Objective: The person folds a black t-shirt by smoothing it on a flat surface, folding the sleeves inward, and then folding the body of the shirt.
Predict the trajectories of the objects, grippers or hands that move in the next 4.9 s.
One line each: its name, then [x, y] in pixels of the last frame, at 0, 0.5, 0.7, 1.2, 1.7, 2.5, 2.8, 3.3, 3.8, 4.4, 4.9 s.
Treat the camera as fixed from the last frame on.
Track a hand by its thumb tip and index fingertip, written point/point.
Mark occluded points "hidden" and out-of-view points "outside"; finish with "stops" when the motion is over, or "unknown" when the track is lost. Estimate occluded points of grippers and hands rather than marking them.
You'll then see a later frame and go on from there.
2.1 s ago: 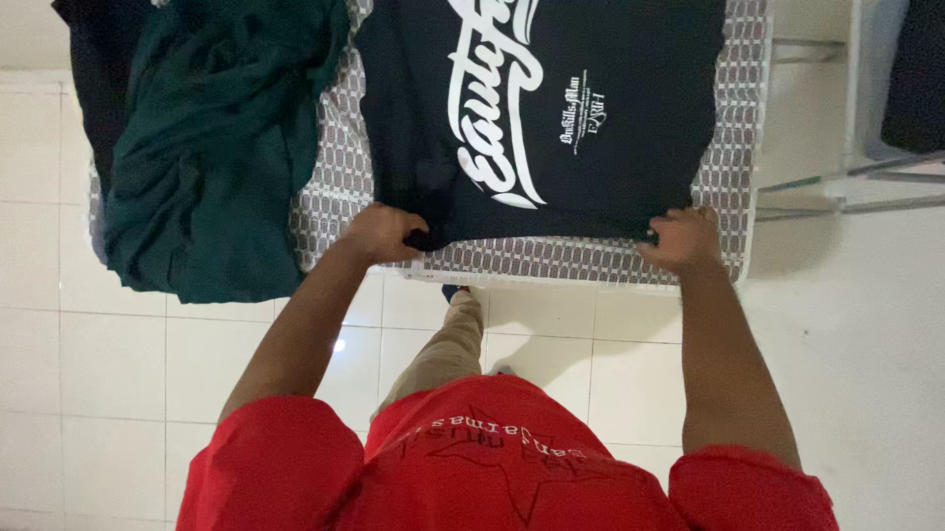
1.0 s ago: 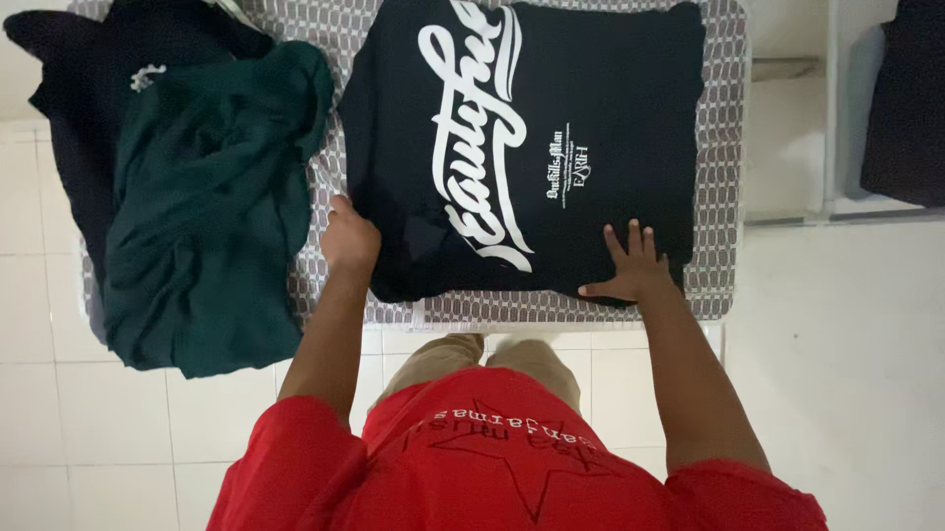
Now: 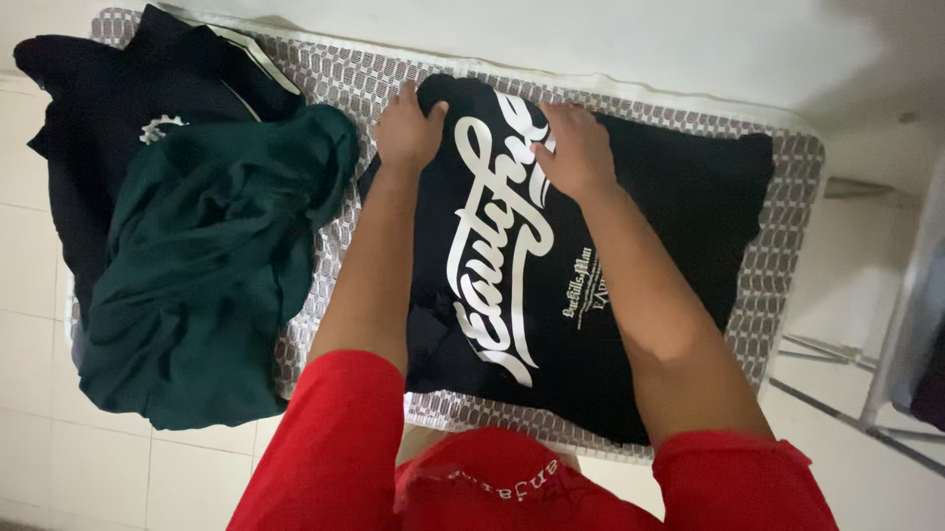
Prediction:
black t-shirt with white lettering: [561, 258] [552, 255] [552, 271] [548, 279] [550, 282] [567, 275] [583, 275] [574, 273] [574, 273] [575, 263] [561, 260]
left hand: [443, 108]/[409, 84] [431, 121]/[421, 98] [437, 150]/[429, 135] [442, 175]/[451, 166] [445, 176]/[423, 171] [392, 161]/[378, 156] [411, 156]/[405, 128] [511, 124]/[516, 95] [493, 103]/[457, 59] [535, 250]/[515, 203] [595, 324]/[586, 273]
right hand: [535, 147]/[545, 102] [523, 145]/[523, 126] [513, 180]/[524, 175] [505, 180]/[516, 162] [506, 138]/[512, 143] [635, 205]/[648, 175] [663, 207]/[695, 173] [653, 211]/[698, 175] [656, 206]/[704, 170] [618, 293]/[651, 255] [713, 355]/[729, 366]

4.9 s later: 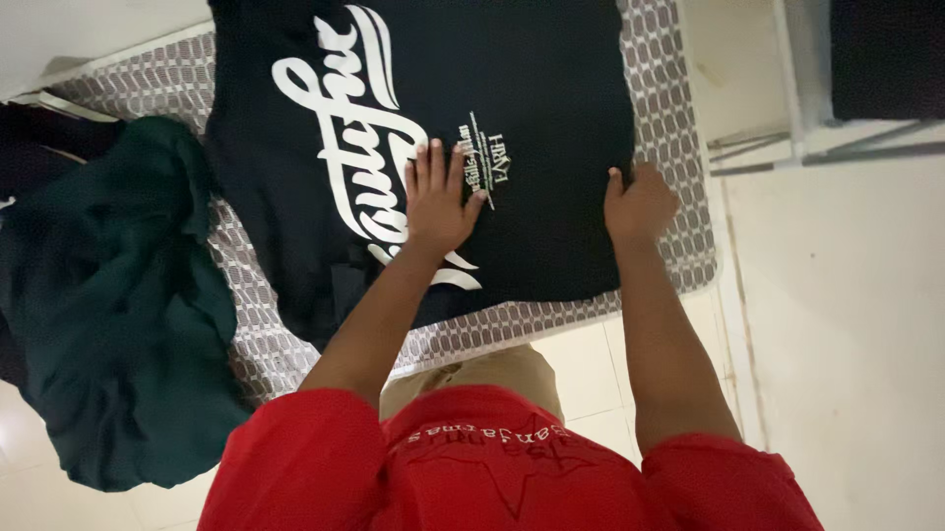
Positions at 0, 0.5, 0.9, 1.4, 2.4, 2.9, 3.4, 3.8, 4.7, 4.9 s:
black t-shirt with white lettering: [436, 148] [438, 153] [440, 150] [446, 166] [416, 186] [422, 213] [426, 217] [425, 232] [421, 215] [426, 201]
left hand: [483, 190]/[456, 146] [496, 209]/[490, 190] [492, 210]/[490, 193] [500, 295]/[484, 240] [414, 333]/[414, 324] [389, 349]/[382, 327] [358, 353]/[343, 336] [344, 346]/[322, 340] [318, 340]/[302, 321] [327, 308]/[314, 292]
right hand: [614, 175]/[635, 180] [650, 162]/[660, 167] [665, 170]/[675, 166] [622, 234]/[648, 233] [617, 267]/[618, 256] [622, 266]/[638, 245] [557, 290]/[554, 276] [549, 295]/[551, 287] [589, 277]/[584, 264] [572, 269]/[586, 250]

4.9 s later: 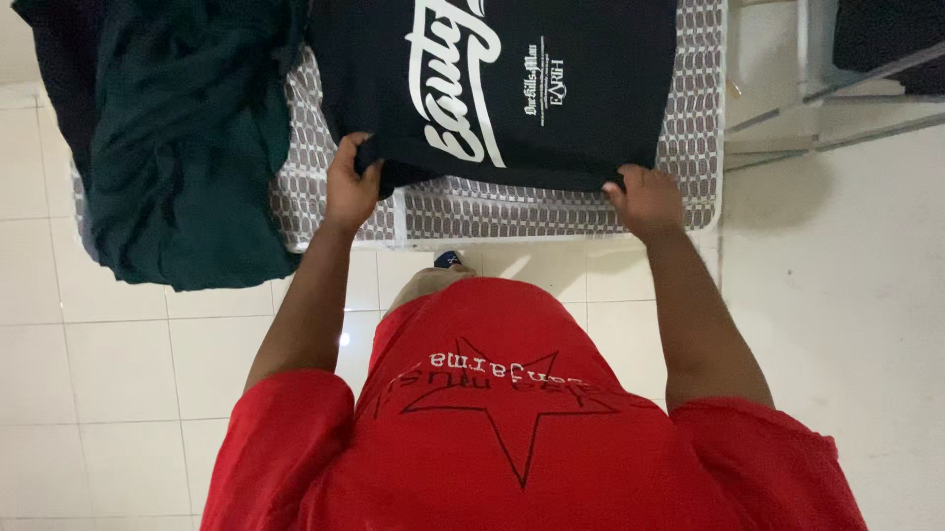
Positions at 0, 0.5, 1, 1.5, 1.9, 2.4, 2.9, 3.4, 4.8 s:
black t-shirt with white lettering: [495, 81] [514, 55] [518, 66] [520, 66] [519, 67] [511, 80] [510, 80] [503, 77] [476, 62]
left hand: [379, 160]/[372, 139] [387, 81]/[370, 54] [386, 113]/[333, 86] [365, 136]/[345, 135] [344, 116]/[325, 127] [354, 152]/[329, 164] [336, 171]/[310, 183] [317, 165]/[308, 169] [381, 142]/[346, 124]
right hand: [609, 190]/[626, 174] [685, 143]/[692, 133] [645, 125]/[676, 104] [659, 121]/[680, 119] [715, 109]/[723, 105] [687, 144]/[701, 167] [539, 155]/[550, 115] [410, 163]/[409, 138] [383, 4]/outside

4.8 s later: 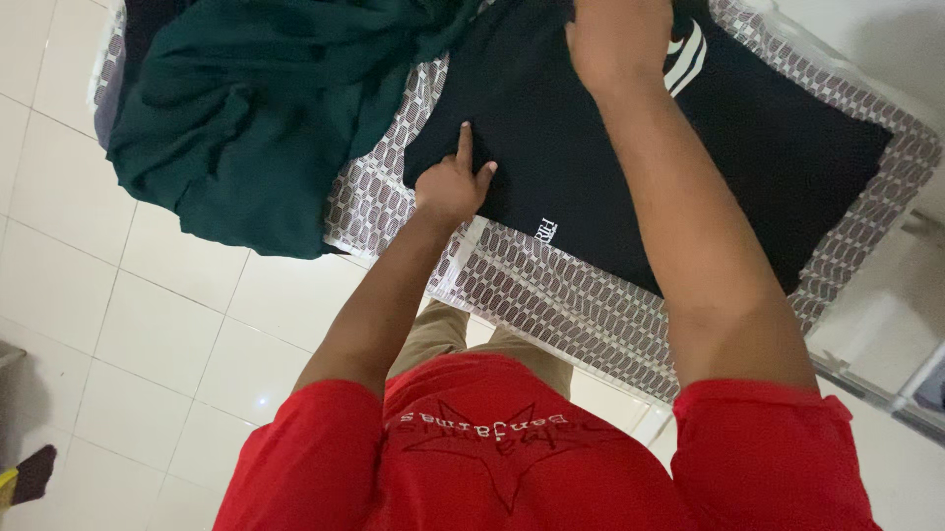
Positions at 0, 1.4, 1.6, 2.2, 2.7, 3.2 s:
black t-shirt with white lettering: [642, 140] [664, 159] [665, 154] [664, 158] [662, 158] [660, 169]
left hand: [492, 165]/[461, 121] [426, 177]/[415, 163] [424, 181]/[417, 166] [518, 203]/[493, 148] [514, 202]/[489, 147] [496, 133]/[485, 132]
right hand: [579, 23]/[598, 16] [525, 77]/[523, 75] [516, 122]/[512, 104] [628, 74]/[641, 76] [644, 55]/[659, 45] [522, 242]/[524, 224]

